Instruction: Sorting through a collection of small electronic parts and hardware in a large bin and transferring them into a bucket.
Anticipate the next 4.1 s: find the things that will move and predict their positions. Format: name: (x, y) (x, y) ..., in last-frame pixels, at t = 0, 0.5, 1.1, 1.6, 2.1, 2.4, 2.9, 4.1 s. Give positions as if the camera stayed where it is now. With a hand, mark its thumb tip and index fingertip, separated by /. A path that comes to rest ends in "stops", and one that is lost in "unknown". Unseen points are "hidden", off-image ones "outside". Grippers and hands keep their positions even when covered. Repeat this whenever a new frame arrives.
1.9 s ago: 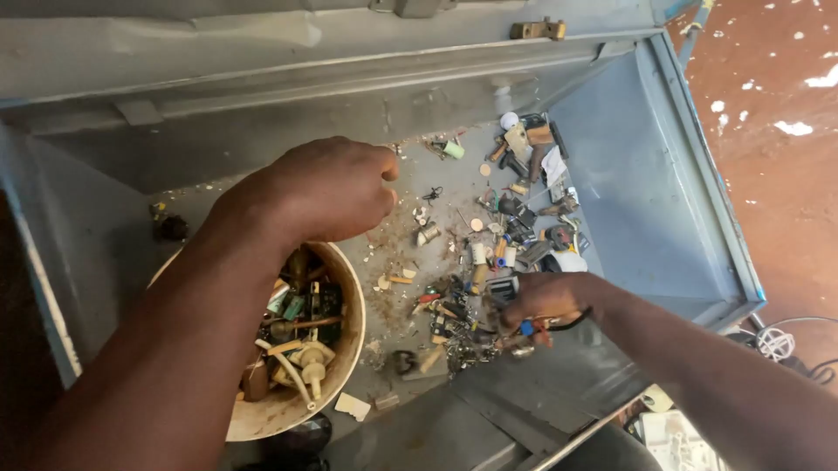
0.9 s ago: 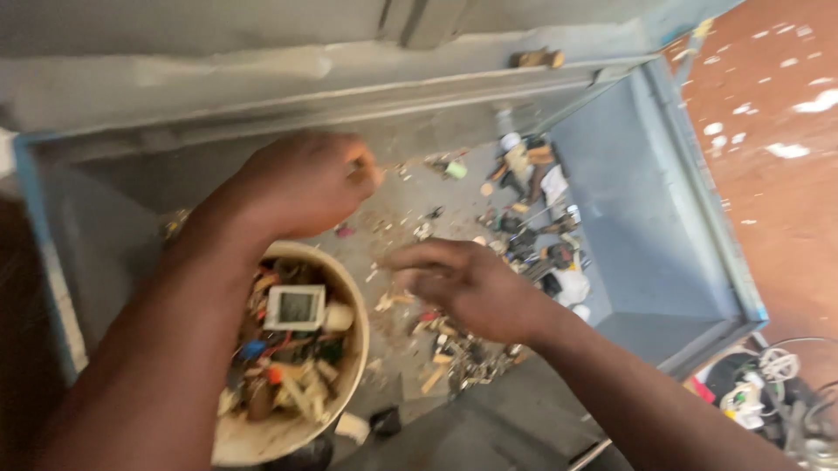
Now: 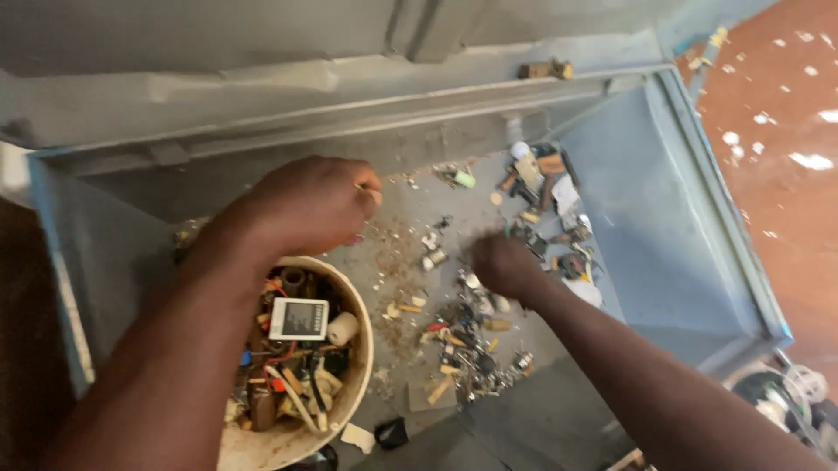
left hand: (370, 211)/(367, 214) (367, 206)/(366, 214) (357, 203)/(365, 229) (363, 205)/(372, 218) (351, 216)/(344, 243) (344, 220)/(332, 247) (365, 224)/(365, 231) (352, 205)/(364, 220)
right hand: (477, 263)/(473, 257) (432, 322)/(431, 319) (457, 405)/(472, 350) (478, 360)/(486, 359) (455, 408)/(472, 357) (459, 397)/(472, 363) (481, 370)/(484, 350) (443, 342)/(467, 351)

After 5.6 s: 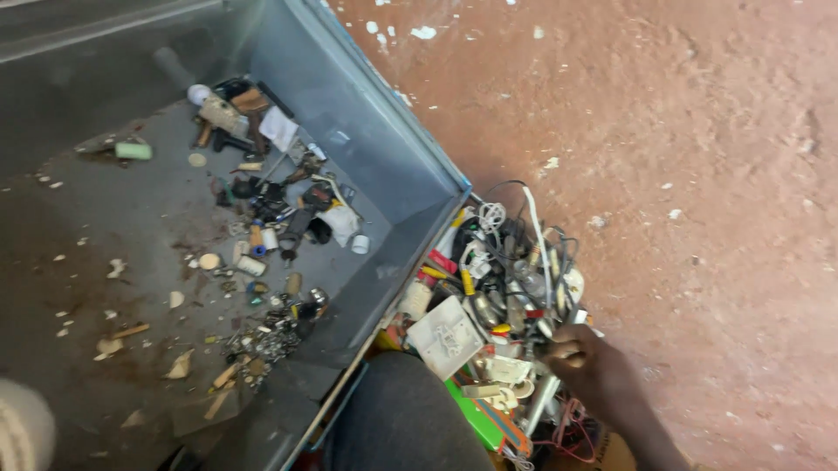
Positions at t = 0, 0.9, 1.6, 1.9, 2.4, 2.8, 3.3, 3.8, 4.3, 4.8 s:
left hand: (29, 230)/(38, 209) outside outside outside outside outside outside outside outside outside
right hand: (551, 363)/(554, 342) (251, 210)/(240, 195) (226, 268)/(239, 253) (232, 220)/(234, 213) (223, 283)/(199, 253) (232, 314)/(203, 265) (219, 318)/(188, 269) (253, 267)/(273, 268) (307, 284)/(313, 276) (251, 339)/(296, 326)

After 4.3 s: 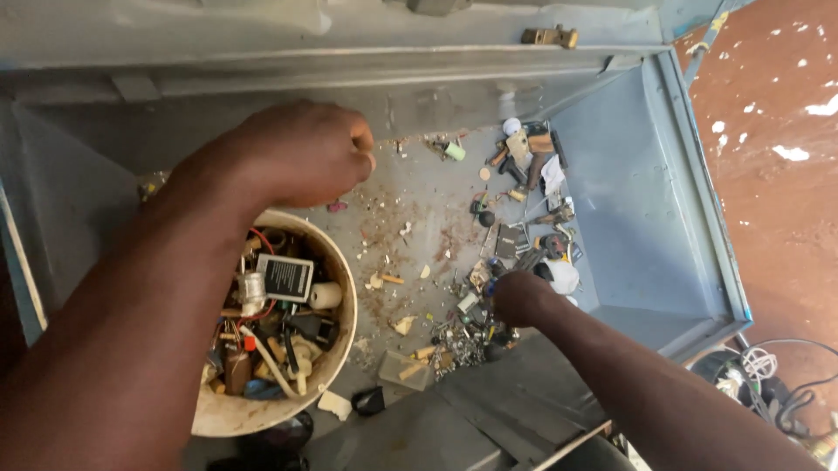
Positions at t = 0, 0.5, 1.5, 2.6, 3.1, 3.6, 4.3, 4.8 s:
round black knob: (486, 218) (486, 218) (486, 218) (486, 218) (486, 218) (491, 216) (484, 279) (477, 299)
left hand: (368, 162)/(358, 163) (362, 156)/(366, 165) (342, 165)/(324, 181) (355, 169)/(355, 180) (362, 170)/(352, 179) (364, 158)/(356, 163) (359, 159)/(349, 166) (363, 165)/(352, 175)
right hand: (504, 318)/(511, 314) (455, 340)/(489, 352) (476, 357)/(484, 357) (449, 285)/(437, 276) (472, 272)/(469, 279) (493, 214)/(490, 200) (500, 267)/(487, 263) (465, 307)/(471, 293)

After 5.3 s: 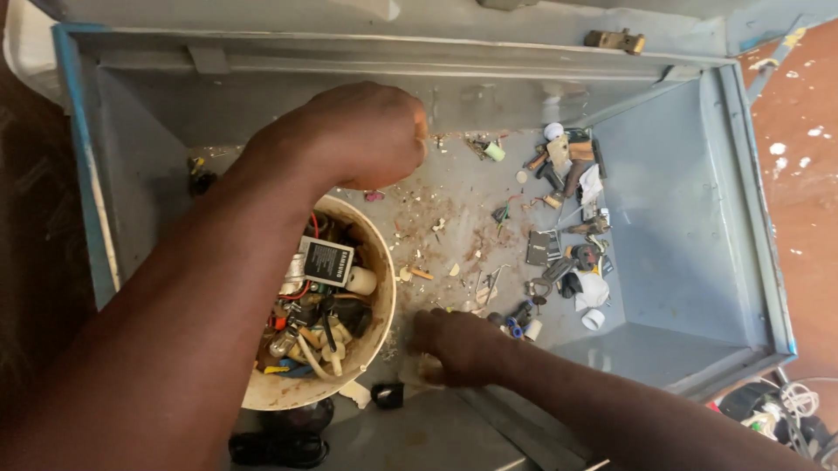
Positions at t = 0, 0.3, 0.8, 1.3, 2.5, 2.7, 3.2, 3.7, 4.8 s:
small clear plastic box: (420, 369) (442, 352) (487, 316) (271, 326) hidden hidden hidden hidden hidden
left hand: (389, 150)/(385, 177) (390, 151)/(391, 169) (408, 152)/(398, 177) (418, 147)/(413, 167) (416, 139)/(418, 159) (406, 144)/(415, 154) (396, 150)/(398, 170) (386, 154)/(382, 168) (387, 157)/(378, 172)
right hand: (426, 374)/(413, 349) (431, 388)/(416, 360) (493, 330)/(487, 295) (477, 282)/(483, 287) (260, 339)/(255, 311) (444, 303)/(433, 243) (511, 276)/(505, 248) (489, 332)/(461, 324) (514, 345)/(480, 359)

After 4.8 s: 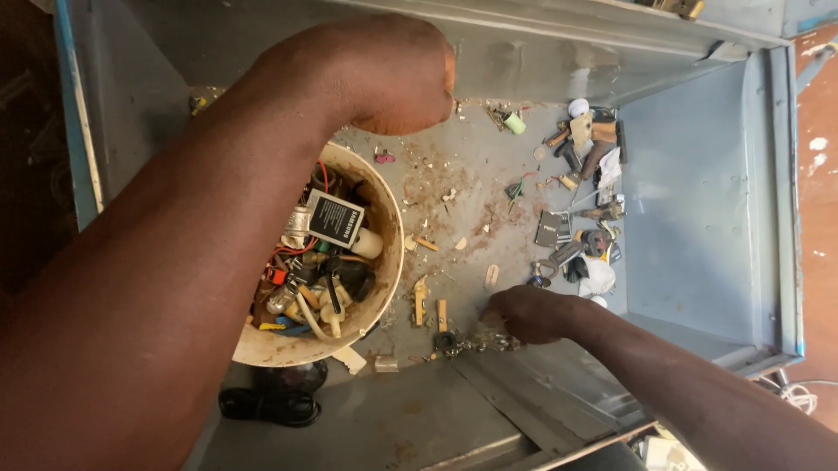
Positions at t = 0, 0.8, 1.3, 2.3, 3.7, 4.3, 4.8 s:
small clear plastic box: hidden (462, 266) (326, 211) hidden hidden hidden hidden
wooden clothes peg: (420, 301) (420, 301) hidden hidden (485, 343) (299, 244) (331, 258)
wooden clothes peg: (443, 315) (443, 315) hidden hidden (517, 351) (414, 331) (265, 302)
left hand: (412, 99)/(401, 115) (419, 80)/(420, 100) outside/(456, 8) (431, 18)/(425, 23) (448, 19)/(456, 43) outside/(461, 16) outside/(466, 21)
right hand: (518, 319)/(481, 330) (486, 269)/(453, 263) (373, 239)/(343, 213) (429, 313)/(423, 310) (514, 328)/(485, 331) (365, 241)/(324, 215) (525, 233)/(523, 196)

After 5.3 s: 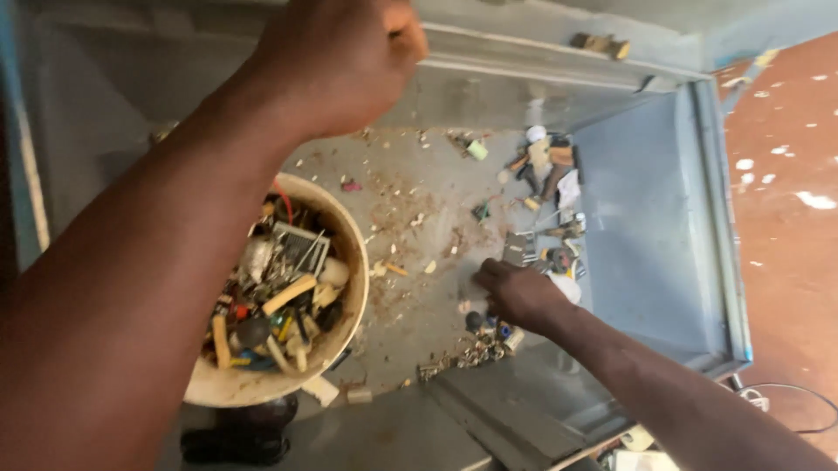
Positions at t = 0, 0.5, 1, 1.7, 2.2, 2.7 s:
small clear plastic box: hidden (470, 314) (476, 325) (476, 341) (476, 352) (494, 339)
left hand: (391, 38)/(380, 47) (382, 44)/(365, 53) (385, 48)/(360, 63) (397, 41)/(369, 66) unknown
right hand: (492, 299)/(476, 275) (491, 300)/(474, 284) (489, 326)/(479, 311) (502, 349)/(492, 348) (492, 349)/(477, 344) (516, 333)/(502, 337)

